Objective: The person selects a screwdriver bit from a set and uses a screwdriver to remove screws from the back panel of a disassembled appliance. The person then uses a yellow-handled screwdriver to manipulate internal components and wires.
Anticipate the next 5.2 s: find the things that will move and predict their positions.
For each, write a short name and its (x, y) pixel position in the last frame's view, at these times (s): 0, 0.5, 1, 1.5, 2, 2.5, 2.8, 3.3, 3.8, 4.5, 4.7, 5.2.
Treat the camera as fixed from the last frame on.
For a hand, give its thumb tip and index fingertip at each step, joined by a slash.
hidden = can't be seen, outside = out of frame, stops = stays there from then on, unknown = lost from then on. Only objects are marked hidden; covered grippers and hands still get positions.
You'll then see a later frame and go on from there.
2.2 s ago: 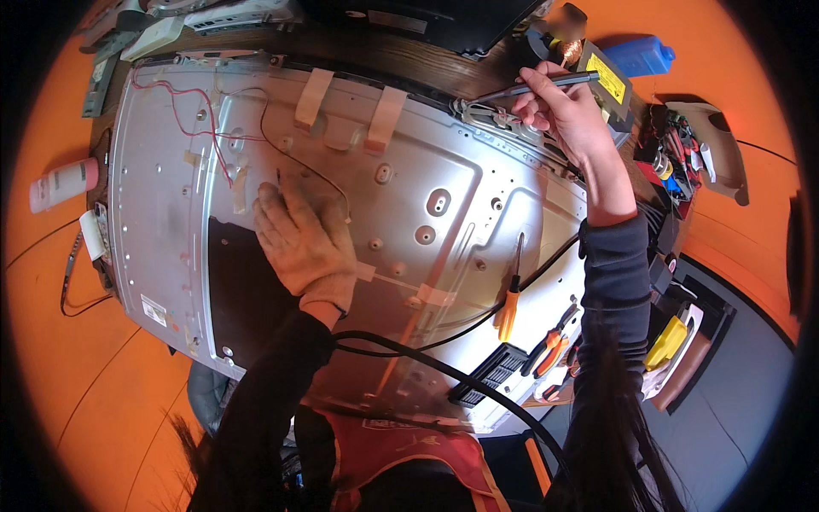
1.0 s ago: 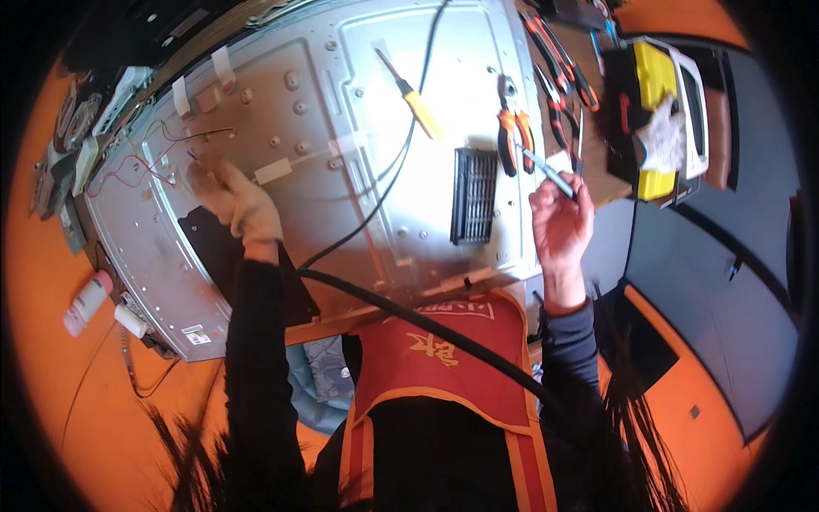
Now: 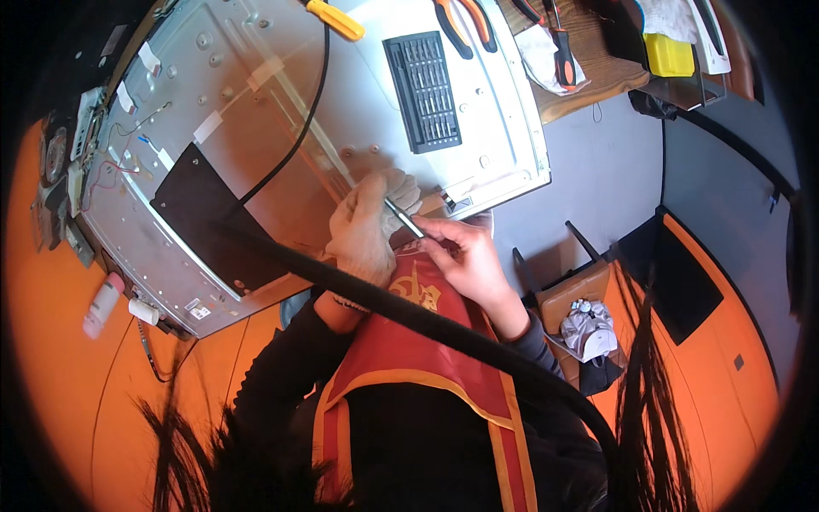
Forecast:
slim gray precision screwdriver: (404, 219) (411, 219) (436, 213) (480, 180) (499, 133) (492, 116) (486, 112) (475, 113) (491, 134) (485, 120) (574, 99) (590, 40)
black screwdriver bit tray: (424, 92) (424, 92) (424, 92) (424, 92) (424, 92) (422, 91) (421, 91) (421, 93) (425, 98) (452, 132) (543, 86) (564, 25)
left hand: (371, 177)/(390, 175) (370, 177)/(389, 175) (400, 202)/(420, 198) (429, 194)/(407, 160) (437, 196)/(429, 142) (434, 195)/(428, 143) (436, 200)/(429, 142) (435, 202)/(427, 143) (432, 196)/(409, 142) (398, 188)/(365, 150) (402, 182)/(365, 147) (400, 190)/(366, 160)
right hand: (420, 241)/(416, 219) (423, 236)/(430, 235) (413, 224)/(419, 212) (450, 189)/(451, 179) (454, 135)/(479, 141) (455, 133)/(473, 134) (454, 134)/(468, 134) (450, 128)/(458, 127) (467, 137)/(478, 135) (445, 164)/(463, 133) (530, 119)/(550, 100) (555, 52)/(577, 42)

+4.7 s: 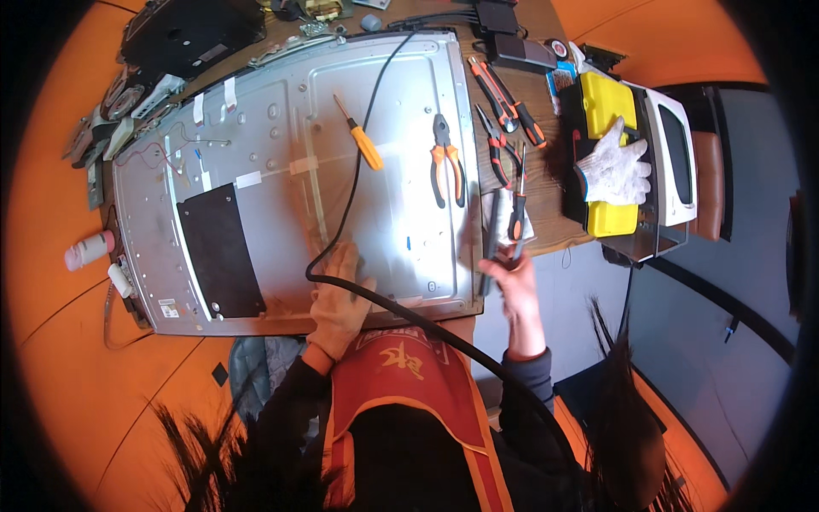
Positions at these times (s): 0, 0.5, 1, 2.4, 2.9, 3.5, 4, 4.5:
slim gray precision screwdriver: (517, 250) (560, 197) (559, 205) (250, 303) (286, 324) (288, 349) (250, 349) (218, 347)
black screwdriver bit tray: (490, 238) (537, 184) (539, 191) (539, 200) stops
left hand: (368, 282)/(352, 247) (365, 287)/(349, 257) (358, 287)/(338, 257) (211, 303)/(222, 295) (245, 329)/(252, 322) (250, 353)/(268, 341) (213, 352)/(227, 339) (184, 336)/(194, 325)
right hand: (477, 260)/(499, 248) (526, 206)/(548, 198) (556, 213)/(543, 213) (277, 304)/(274, 295) (312, 314)/(320, 328) (306, 340)/(307, 349) (266, 332)/(267, 327) (236, 331)/(242, 335)

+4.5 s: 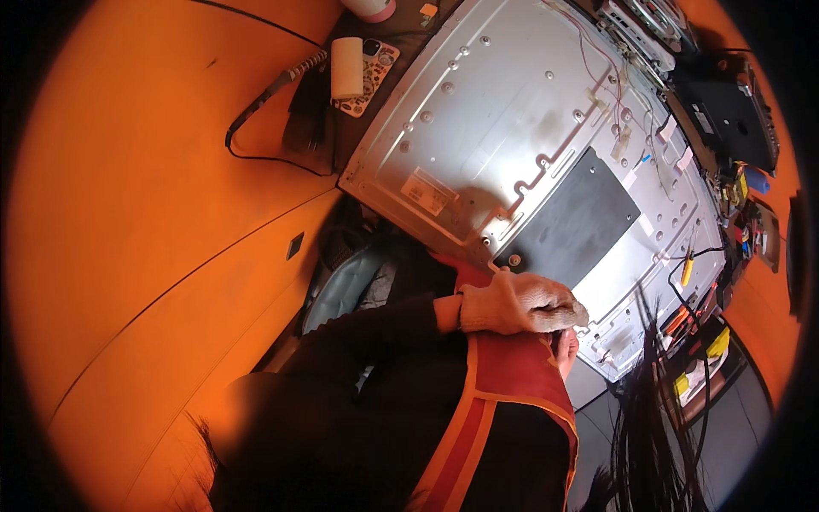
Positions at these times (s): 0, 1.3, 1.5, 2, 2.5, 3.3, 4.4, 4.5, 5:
slim gray precision screwdriver: (555, 338) (551, 313) (548, 313) (579, 348) (596, 365) (591, 357) (496, 104) (488, 106) (479, 135)
left hand: (570, 323)/(579, 316) (562, 291)/(565, 292) (553, 294)/(562, 293) (589, 335)/(597, 332) (613, 362)/(613, 360) (602, 362)/(607, 352) (472, 188)/(468, 149) (471, 195)/(468, 153) (472, 200)/(468, 167)
right hand: (568, 329)/(550, 325) (550, 326)/(535, 322) (544, 326)/(538, 317) (565, 353)/(571, 352) (583, 361)/(585, 358) (583, 352)/(579, 344) (503, 127)/(511, 121) (496, 128)/(506, 120) (484, 153)/(493, 142)

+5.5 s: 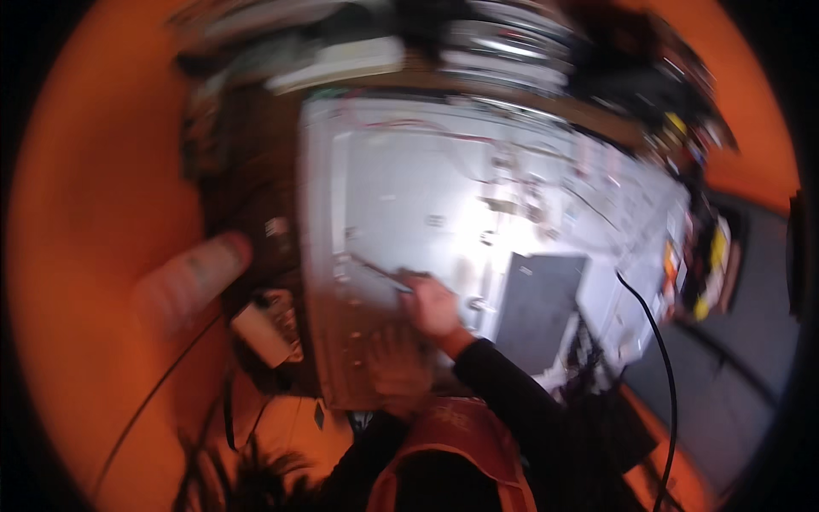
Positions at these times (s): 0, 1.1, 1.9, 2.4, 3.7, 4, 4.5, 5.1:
slim gray precision screwdriver: (384, 274) (658, 269) hidden hidden hidden hidden hidden hidden
yellow-handled screwdriver: (663, 245) (663, 245) (688, 245) (589, 157) (368, 96) (365, 91) (372, 74) (349, 90)
left hand: (423, 352)/(402, 328) (383, 337)/(360, 311) (387, 302)/(346, 283) (375, 259)/(357, 221) stops
right hand: (401, 295)/(400, 277) (653, 273)/(653, 274) (672, 236)/(677, 235) (597, 158)/(599, 134) (396, 80)/(401, 78) (387, 70)/(399, 71) (378, 45)/(393, 56) (366, 83)/(378, 68)

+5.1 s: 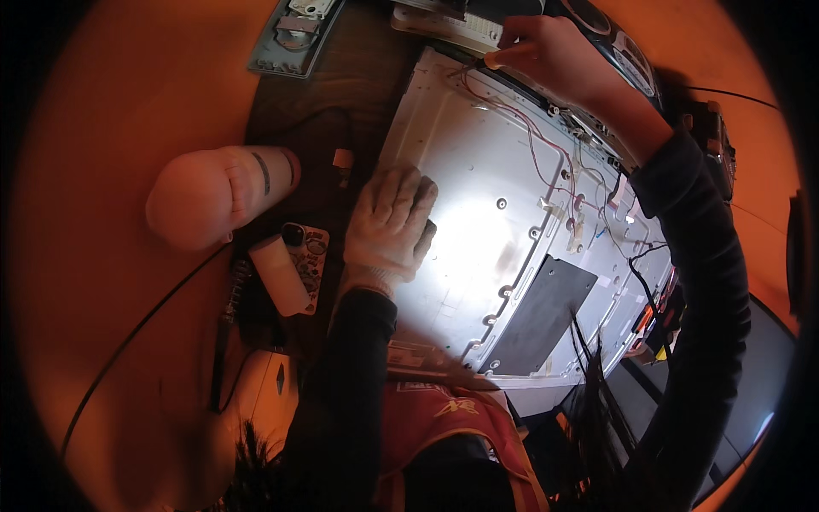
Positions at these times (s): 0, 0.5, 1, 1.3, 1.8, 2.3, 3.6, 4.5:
yellow-handled screwdriver: (494, 60) (465, 61) (479, 50) (492, 56) (500, 54) stops
right hand: (495, 61)/(506, 53) (472, 57)/(471, 50) (473, 44)/(483, 28) (505, 50)/(504, 37) (505, 53)/(512, 40) (524, 43)/(504, 27) (506, 42)/(502, 28) (531, 45)/(526, 33)

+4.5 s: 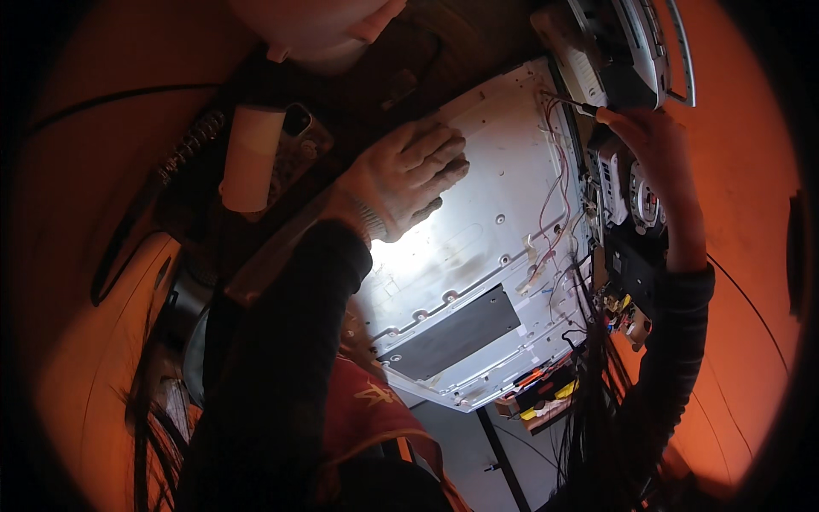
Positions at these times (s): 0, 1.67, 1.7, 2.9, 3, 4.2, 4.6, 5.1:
yellow-handled screwdriver: (603, 115) (604, 107) (604, 108) (543, 209) stops
right hand: (618, 125)/(620, 115) (614, 111)/(615, 90) (614, 114)/(614, 92) (546, 103)/(550, 90) (531, 95)/(538, 80) (499, 397)/(504, 386) (475, 381)/(475, 370) (484, 387)/(483, 381)

